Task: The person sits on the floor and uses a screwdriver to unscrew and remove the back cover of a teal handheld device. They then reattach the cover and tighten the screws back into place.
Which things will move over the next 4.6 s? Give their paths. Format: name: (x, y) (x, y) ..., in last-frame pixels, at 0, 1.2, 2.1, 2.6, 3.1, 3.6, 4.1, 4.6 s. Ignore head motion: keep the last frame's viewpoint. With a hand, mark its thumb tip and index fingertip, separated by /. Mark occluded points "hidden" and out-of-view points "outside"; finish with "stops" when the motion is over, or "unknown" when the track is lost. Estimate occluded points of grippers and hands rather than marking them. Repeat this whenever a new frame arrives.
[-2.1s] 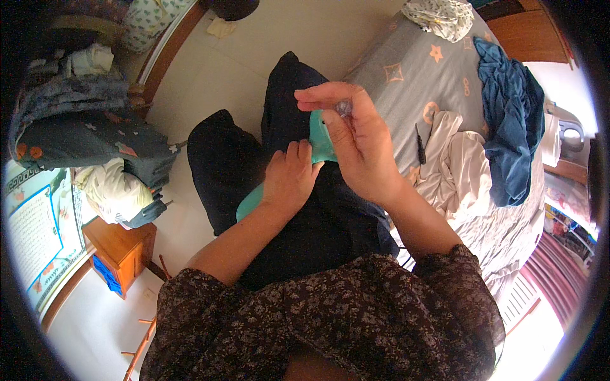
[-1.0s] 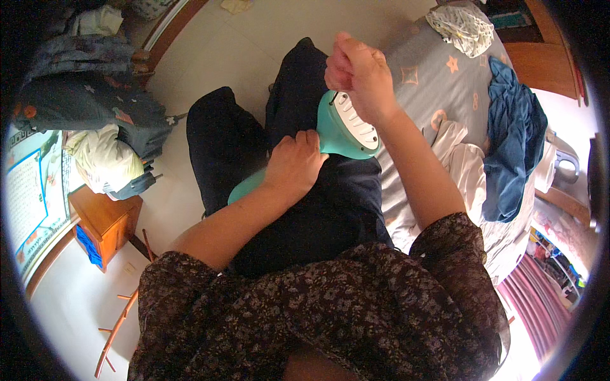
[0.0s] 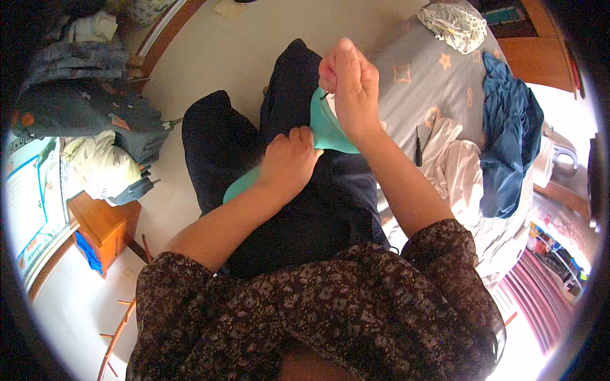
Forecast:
teal handheld garment steamer: (298, 154) (295, 149) (267, 140) (265, 136) (274, 131) (295, 118) (318, 105) (317, 96)
clear-handled screwdriver: (327, 92) (402, 140) stops
left hand: (318, 154)/(304, 140) (318, 151)/(301, 132) (273, 144)/(262, 113) (273, 151)/(262, 114) (277, 152)/(264, 115) (280, 156)/(262, 118) (257, 172)/(226, 134) (197, 239)/(193, 235)
right hand: (343, 38)/(334, 69) (394, 137)/(400, 129) (275, 141)/(269, 133) (271, 139)/(268, 126) (279, 129)/(276, 119) (306, 115)/(295, 106) (332, 107)/(315, 91) (336, 96)/(314, 86)

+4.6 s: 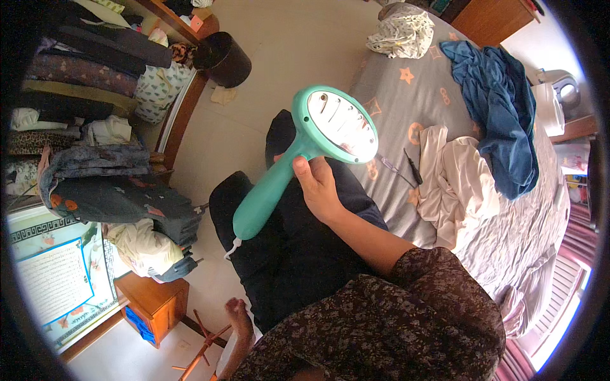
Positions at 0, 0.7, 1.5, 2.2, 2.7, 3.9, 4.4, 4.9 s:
teal handheld garment steamer: (291, 162) (291, 163) (298, 165) (320, 167) (325, 173) (280, 135) (265, 140) (267, 123)
black smartphone: hidden hidden hidden hidden hidden (199, 320) (201, 286) (197, 275)
left hand: (241, 300)/(237, 298) (260, 312)/(265, 311) (270, 315)/(276, 312) (273, 318)/(278, 317) (275, 345)/(275, 337) (218, 345)/(216, 331) (217, 324)/(219, 297) (214, 315)/(218, 287)
right hand: (300, 158)/(289, 154) (303, 154)/(291, 155) (317, 147)/(296, 153) (342, 134)/(307, 150) (336, 147)/(306, 149) (263, 133)/(287, 120) (245, 140)/(260, 128) (248, 100)/(260, 104)

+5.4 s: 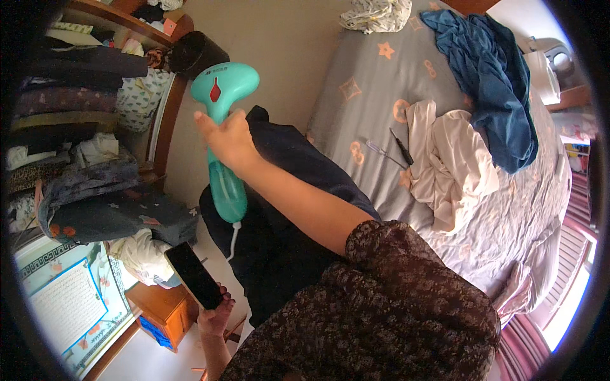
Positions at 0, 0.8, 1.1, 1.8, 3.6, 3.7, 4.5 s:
teal handheld garment steamer: (220, 136) (188, 133) (174, 161) (216, 229) (272, 151) (279, 144) (338, 134)
black smartphone: (194, 276) (195, 274) (195, 273) hidden (187, 272) (187, 274) (186, 265)
left hand: (214, 313)/(217, 285) (216, 310)/(219, 281) (217, 310)/(219, 281) (223, 305)/(219, 284) (217, 300)/(210, 274) (217, 300)/(210, 275) (205, 281)/(207, 267)
right hand: (196, 116)/(221, 120) (168, 146)/(196, 126) (154, 176)/(177, 139) (211, 245)/(195, 233) (269, 126)/(255, 114) (282, 118)/(266, 107) (358, 104)/(345, 112)

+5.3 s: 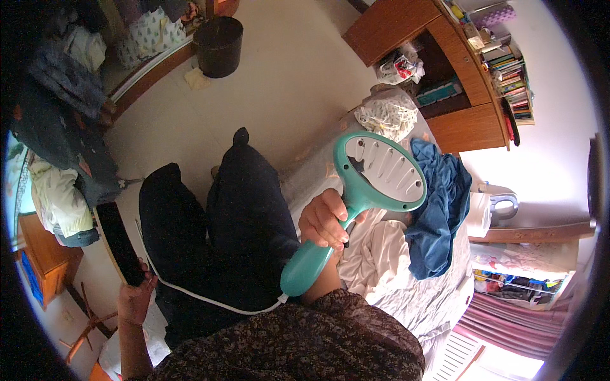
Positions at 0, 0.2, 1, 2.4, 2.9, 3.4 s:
teal handheld garment steamer: (338, 219) (338, 229) (374, 228) (339, 166) (310, 156) (261, 115)
black smartphone: (120, 244) (122, 245) (120, 226) (52, 126) (69, 91) (95, 97)
left hand: (139, 292)/(138, 260) (138, 286)/(140, 260) (137, 261)/(144, 238) (62, 173)/(76, 112) (76, 156)/(87, 116) (105, 141)/(110, 123)
right hand: (365, 221)/(347, 219) (366, 228)/(347, 229) (405, 220)/(392, 212) (353, 158)/(340, 151) (326, 143)/(313, 142) (261, 98)/(255, 106)

